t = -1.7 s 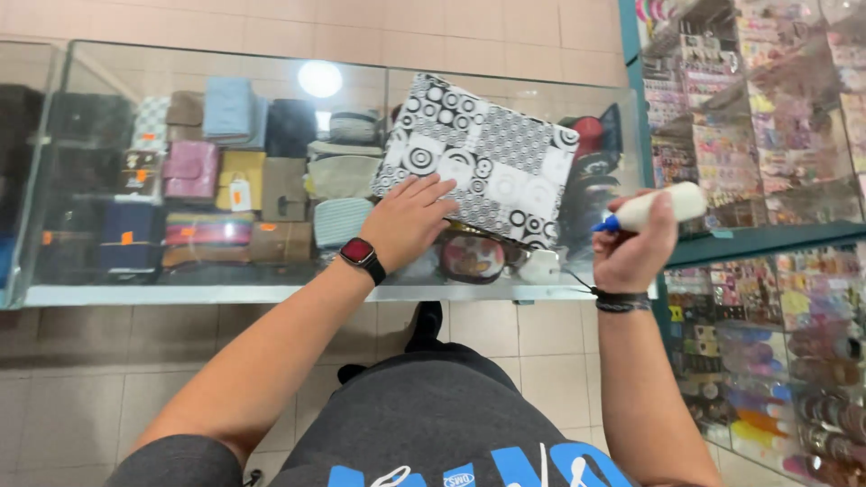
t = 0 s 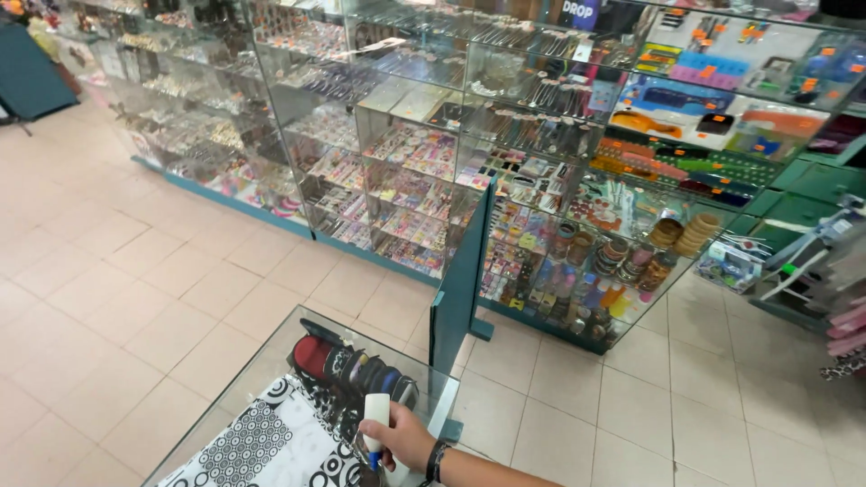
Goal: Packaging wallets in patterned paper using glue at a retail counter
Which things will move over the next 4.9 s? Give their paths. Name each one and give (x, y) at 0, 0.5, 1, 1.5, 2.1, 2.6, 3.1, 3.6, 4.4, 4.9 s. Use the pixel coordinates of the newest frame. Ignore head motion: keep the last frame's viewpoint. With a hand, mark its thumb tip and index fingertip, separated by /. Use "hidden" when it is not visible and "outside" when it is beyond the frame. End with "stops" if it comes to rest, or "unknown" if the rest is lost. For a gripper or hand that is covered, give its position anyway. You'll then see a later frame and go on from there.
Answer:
white glue bottle with blue cap: (376, 425) (372, 424) (365, 431) (382, 422) (368, 426) (354, 432) outside outside outside outside
black-and-white patterned paper bag: (264, 446) (264, 446) (264, 446) (264, 446) outside outside outside outside outside outside
right hand: (360, 422)/(369, 415) (357, 423)/(363, 416) (353, 436)/(357, 428) (377, 411)/(365, 429) (365, 408)/(352, 442) (349, 421)/(343, 455) outside outside outside outside

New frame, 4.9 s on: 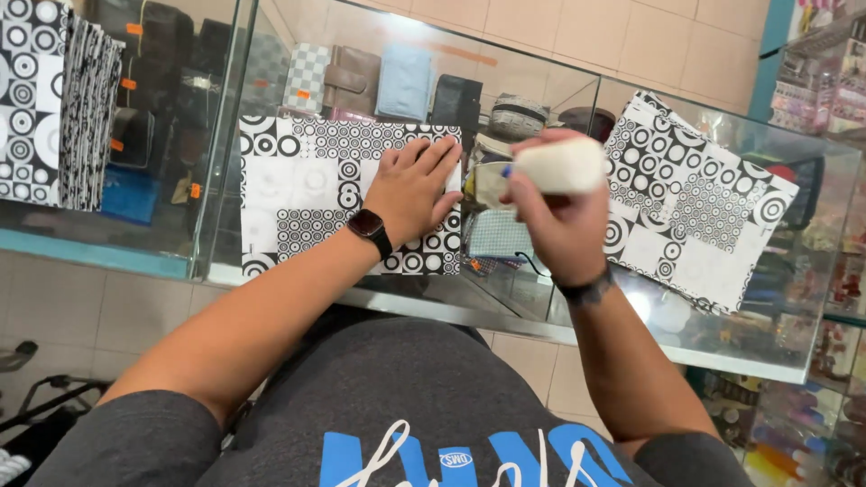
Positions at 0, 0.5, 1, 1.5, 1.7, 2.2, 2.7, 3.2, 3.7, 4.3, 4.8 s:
white glue bottle with blue cap: (555, 168) (499, 106) (486, 96) (492, 128) (496, 150) (493, 204) (485, 249) (529, 232) (547, 230) stops
black-and-white patterned paper bag: (350, 199) (350, 201) (334, 194) (324, 193) (322, 195) (322, 197) (322, 198) (313, 198) (354, 240) (430, 317) (411, 341)
left hand: (461, 194)/(458, 147) (457, 209)/(454, 153) (453, 215)/(446, 158) (438, 229)/(440, 155) (436, 231)/(440, 154) (440, 230)/(444, 153) (443, 231)/(444, 157) (427, 203)/(441, 154) (420, 194)/(407, 144) (389, 283)/(377, 251) (364, 301)/(341, 261)
right hand: (531, 181)/(560, 147) (473, 107)/(476, 106) (455, 95)/(467, 99) (465, 126)/(474, 125) (469, 148)/(475, 147) (465, 202)/(471, 199) (453, 248)/(459, 249) (518, 234)/(545, 235) (393, 339)/(397, 360) (433, 339)/(437, 337) (469, 319)/(467, 314)

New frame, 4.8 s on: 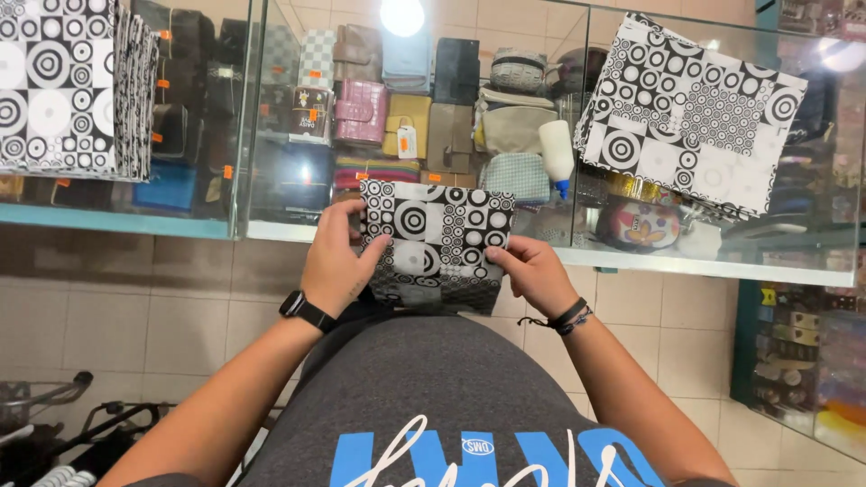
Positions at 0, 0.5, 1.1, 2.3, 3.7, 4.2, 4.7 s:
black-and-white patterned paper bag: (436, 248) (413, 229) (399, 234) (394, 229) (398, 227) (429, 228) (419, 226)
left hand: (388, 239)/(363, 204) (353, 218)/(352, 206) (350, 203)/(359, 184) (345, 200)/(346, 195) (332, 203)/(365, 200) (309, 200)/(340, 189) (365, 219)/(387, 188)
right hand: (491, 253)/(489, 251) (446, 221)/(499, 172) (414, 206)/(423, 175) (410, 201)/(413, 184) (424, 201)/(429, 188) (487, 201)/(501, 189) (463, 207)/(489, 187)

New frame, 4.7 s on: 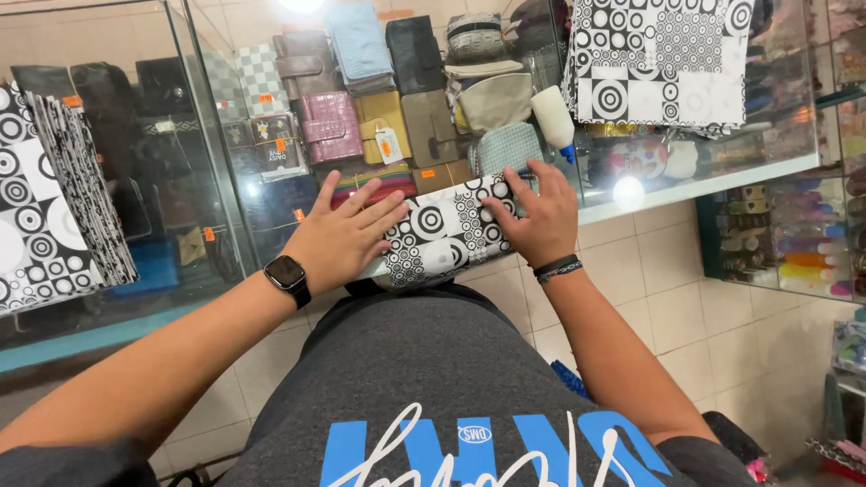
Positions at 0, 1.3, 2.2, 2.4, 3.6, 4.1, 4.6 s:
black-and-white patterned paper bag: (447, 234) (450, 246) (434, 286) (372, 247) outside outside outside
left hand: (391, 244)/(405, 207) (382, 251)/(373, 210) (393, 373)/(348, 307) (351, 372)/(285, 301) outside outside outside
right hand: (482, 201)/(503, 174) (517, 262)/(511, 187) (424, 192)/(403, 177) (296, 152)/(263, 132) outside (207, 83)/(215, 76) (592, 95)/(606, 53)

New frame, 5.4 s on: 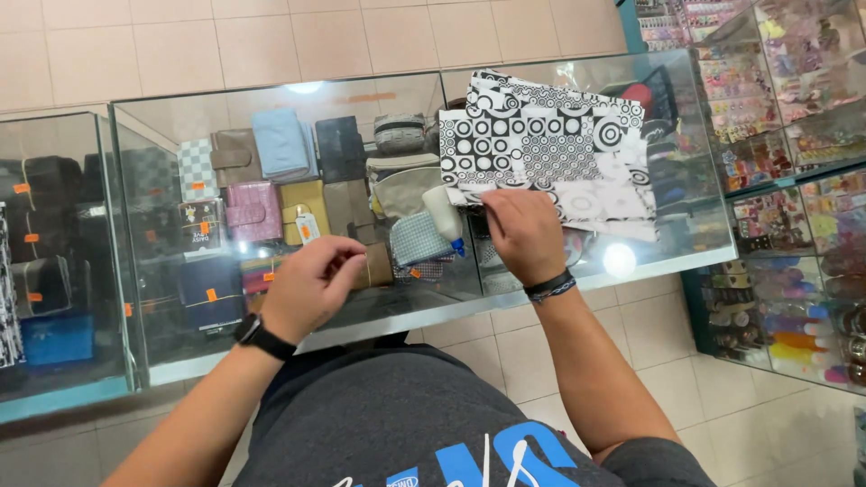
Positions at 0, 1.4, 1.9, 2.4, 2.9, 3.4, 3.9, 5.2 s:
white glue bottle with blue cap: (444, 218) (444, 218) (444, 218) (444, 218) (442, 201) (421, 217) (368, 150) (350, 159)
black-and-white patterned paper bag: (544, 165) (540, 157) (300, 204) (255, 199) (233, 227) (251, 238) (275, 257) (270, 258)
left hand: (364, 261)/(364, 251) (483, 71)/(465, 101) (300, 72)/(256, 91) (238, 158)/(238, 155) (313, 318)/(318, 271) (337, 268)/(339, 241) (339, 217)/(326, 172) (340, 231)/(310, 159)
right hand: (488, 207)/(482, 197) (586, 183)/(590, 198) (443, 173)/(441, 191) (349, 211)/(353, 203) (419, 198)/(448, 180) (393, 224)/(424, 217) (340, 156)/(350, 142) (325, 164)/(337, 159)

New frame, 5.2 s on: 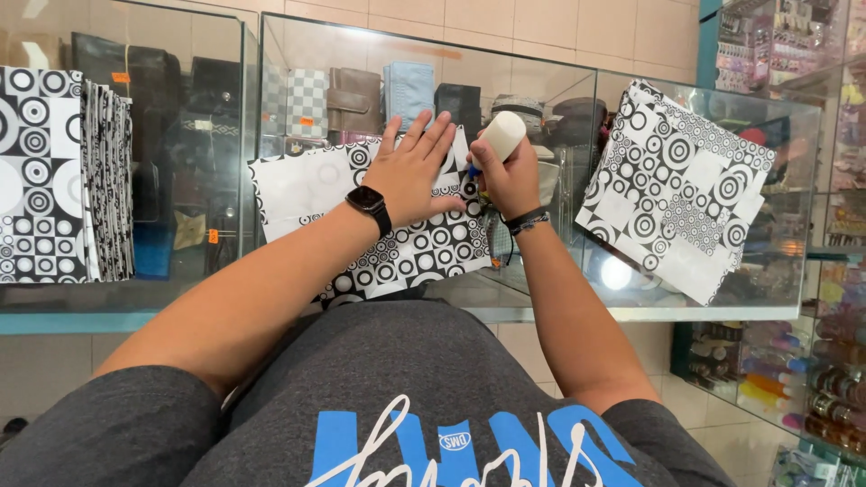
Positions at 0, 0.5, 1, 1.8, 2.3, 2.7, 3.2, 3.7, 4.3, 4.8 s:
white glue bottle with blue cap: (497, 141) (508, 189) (519, 234) (549, 222) stops
black-and-white patterned paper bag: (369, 216) (370, 213) (367, 217) (378, 220) (423, 276) (430, 327) (405, 300) (391, 294) (374, 289) (371, 286)
left hand: (468, 213)/(451, 128) (468, 216)/(453, 128) (468, 211)/(451, 129) (431, 161)/(423, 159) (400, 217)/(389, 217) (385, 325)/(385, 312) (329, 297)/(323, 279) (310, 269)/(319, 251) (308, 262)/(317, 251) (312, 263)/(309, 264)
right hand: (475, 141)/(481, 137) (488, 190)/(494, 186) (500, 234)/(504, 229) (391, 340)/(403, 354) (414, 347)/(426, 354) (473, 331)/(468, 331) (457, 311)/(460, 301) (444, 288)/(467, 265) (381, 259)/(382, 231) (380, 259)/(380, 242)

